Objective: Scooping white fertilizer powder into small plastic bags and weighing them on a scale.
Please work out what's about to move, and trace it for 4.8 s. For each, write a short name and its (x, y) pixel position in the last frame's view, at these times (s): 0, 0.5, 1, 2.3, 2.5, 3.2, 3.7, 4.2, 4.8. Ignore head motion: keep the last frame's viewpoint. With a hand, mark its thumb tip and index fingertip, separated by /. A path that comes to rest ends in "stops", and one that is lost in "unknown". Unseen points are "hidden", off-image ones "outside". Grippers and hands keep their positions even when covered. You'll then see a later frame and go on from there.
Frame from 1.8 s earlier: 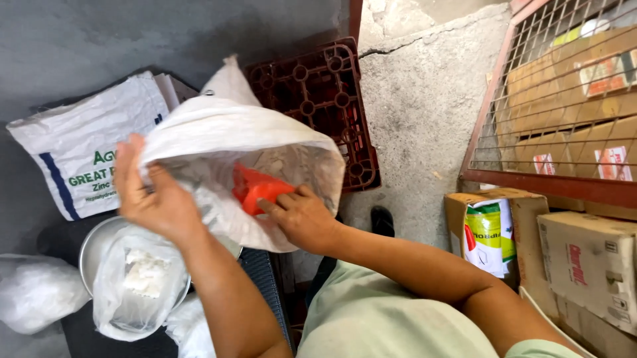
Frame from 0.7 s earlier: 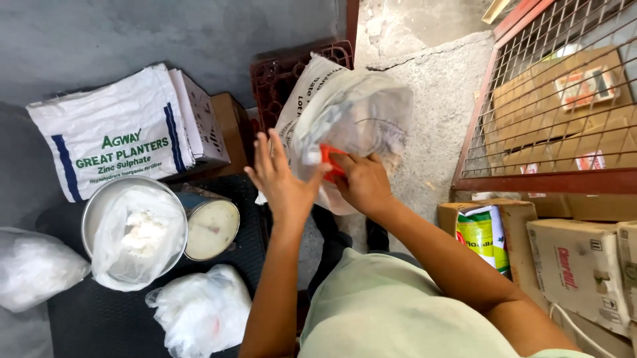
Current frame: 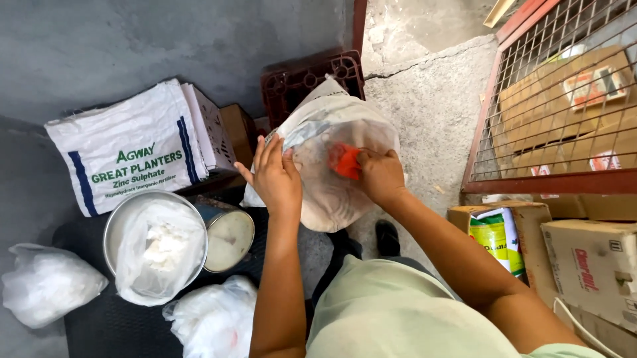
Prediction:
red plastic scoop: (346, 161) (331, 154) (319, 154) (322, 248) (247, 275) (134, 290) (291, 237) (371, 202) (344, 177)
open white woven fertilizer sack: (330, 154) (339, 143) (339, 144) (315, 229) (315, 229) (315, 229) (315, 229) (344, 182) (340, 171)
left hand: (287, 149)/(282, 140) (291, 145)/(286, 134) (291, 144)/(285, 133) (201, 295)/(174, 296) (161, 326)/(114, 341) (164, 318)/(131, 309) (232, 304)/(199, 299) (316, 212)/(273, 208) (298, 197)/(280, 185)
right hand: (355, 175)/(360, 164) (345, 166)/(348, 160) (330, 161)/(333, 155) (357, 253)/(360, 236) (285, 270)/(286, 251) (170, 285)/(168, 281) (324, 238)/(329, 234) (392, 206)/(395, 193) (352, 182)/(358, 171)

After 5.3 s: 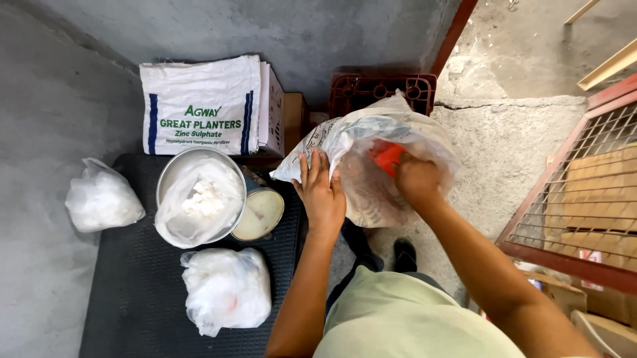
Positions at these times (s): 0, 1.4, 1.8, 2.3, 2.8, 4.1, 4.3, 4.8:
red plastic scoop: (386, 157) (377, 165) (366, 157) (359, 158) (371, 181) (213, 231) (203, 232) (200, 206)
left hand: (335, 171)/(325, 156) (335, 172)/(324, 157) (333, 171)/(322, 156) (336, 172)/(325, 157) (327, 173)/(315, 160) (221, 234)/(205, 220) (213, 241)/(201, 223) (219, 245)/(198, 230)
right hand: (394, 166)/(403, 163) (386, 174)/(395, 170) (373, 164)/(380, 159) (360, 160)/(368, 155) (387, 193)/(395, 190) (230, 236)/(230, 222) (224, 235)/(220, 230) (227, 207)/(221, 204)

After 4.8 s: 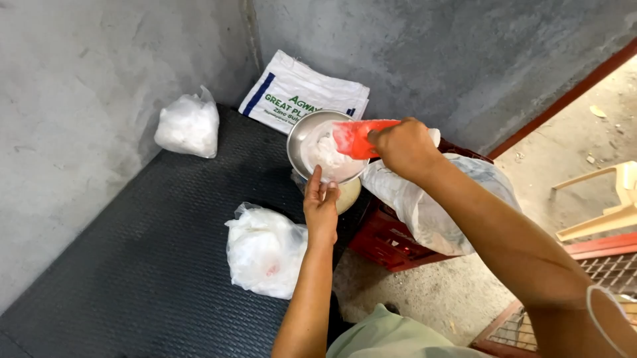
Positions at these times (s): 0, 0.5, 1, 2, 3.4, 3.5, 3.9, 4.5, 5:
red plastic scoop: (362, 139) (444, 193) (557, 268) (443, 210) (426, 197) (434, 192) (467, 201) (488, 230) (425, 162)
left hand: (334, 186)/(320, 167) (405, 214)/(380, 189) (559, 277)/(538, 241) (426, 192)/(413, 177) (438, 190)/(425, 182) (434, 187)/(421, 180) (422, 189)/(407, 175) (430, 219)/(410, 196) (358, 199)/(336, 179)
right hand: (386, 149)/(380, 146) (459, 202)/(459, 207) (579, 280)/(579, 284) (454, 218)/(456, 220) (431, 189)/(433, 195) (441, 188)/(442, 187) (484, 215)/(486, 217) (515, 246)/(516, 241) (443, 171)/(454, 163)

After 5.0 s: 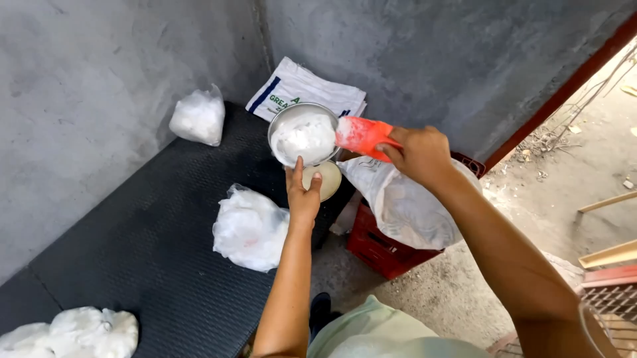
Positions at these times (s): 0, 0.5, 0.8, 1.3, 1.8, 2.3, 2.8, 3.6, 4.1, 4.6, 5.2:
red plastic scoop: (366, 137) (317, 115) (366, 125) (461, 219) (458, 194) (420, 213) (432, 182) (424, 176) (446, 185) (456, 173) (335, 131)
open white woven fertilizer sack: (414, 199) (414, 199) (414, 199) (423, 188) (444, 188) (442, 187) (448, 185) (446, 189) (438, 191) (424, 196) (426, 198)
left hand: (318, 174)/(300, 155) (310, 165)/(297, 146) (334, 164)/(333, 149) (394, 182)/(382, 165) (410, 172)/(400, 157) (413, 178)/(403, 161) (417, 167)/(407, 152) (411, 163)/(402, 154) (404, 168)/(394, 156) (386, 172)/(387, 153) (287, 147)/(288, 138)
right hand: (381, 145)/(393, 138) (322, 126)/(335, 121) (382, 130)/(391, 131) (480, 224)/(482, 231) (467, 202)/(474, 205) (433, 212)/(435, 220) (437, 190)/(443, 195) (427, 181)/(433, 182) (459, 198)/(464, 196) (487, 183)/(490, 177) (344, 133)/(347, 119)

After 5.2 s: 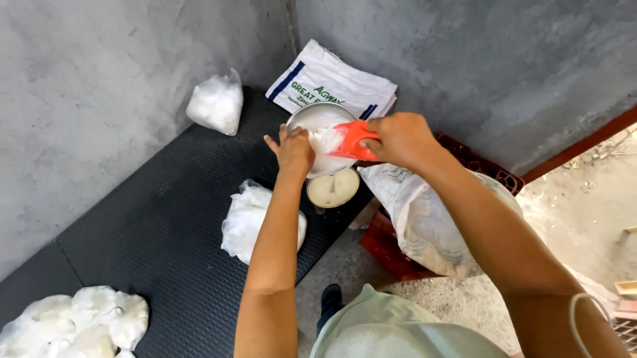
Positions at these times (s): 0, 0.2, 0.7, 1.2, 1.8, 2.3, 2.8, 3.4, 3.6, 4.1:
red plastic scoop: (352, 140) (335, 136) (402, 149) (510, 252) (460, 224) (445, 200) (437, 186) (441, 202) (431, 195) (437, 189)
open white woven fertilizer sack: (443, 219) (443, 219) (443, 219) (443, 219) (459, 208) stops
left hand: (302, 146)/(305, 136) (305, 138)/(308, 125) (319, 137)/(315, 117) (413, 206)/(416, 189) (426, 199)/(415, 166) (431, 169)/(427, 158) (431, 166)/(428, 159) (428, 168)/(425, 160) (430, 171)/(427, 161) (436, 176)/(434, 166)
right hand: (362, 143)/(367, 127) (341, 144)/(351, 135) (420, 158)/(431, 163) (535, 264)/(533, 269) (468, 232)/(474, 235) (447, 207)/(453, 214) (443, 187)/(446, 193) (451, 203)/(453, 205) (437, 201)/(441, 203) (441, 184)/(444, 186)

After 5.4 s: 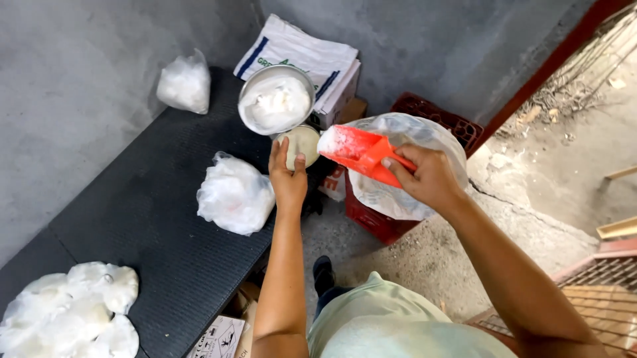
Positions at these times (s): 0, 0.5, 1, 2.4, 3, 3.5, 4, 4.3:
red plastic scoop: (364, 155) (286, 96) (273, 86) (434, 172) (431, 124) (431, 131) (411, 137) (413, 127)
open white woven fertilizer sack: (408, 162) (408, 162) (408, 162) (405, 170) (402, 127) (403, 134) (411, 155) (416, 161)
left hand: (300, 156)/(286, 138) (278, 138)/(270, 128) (267, 134)/(267, 124) (432, 125)/(432, 118) (369, 82)/(375, 64) (369, 86)/(377, 69) (395, 104)/(398, 92) (399, 104)/(404, 93)
right hand: (388, 162)/(395, 158) (295, 103)/(305, 90) (284, 96)/(297, 87) (441, 184)/(445, 188) (434, 147)/(443, 142) (436, 146)/(444, 141) (412, 153)/(412, 147) (405, 137)/(408, 133)

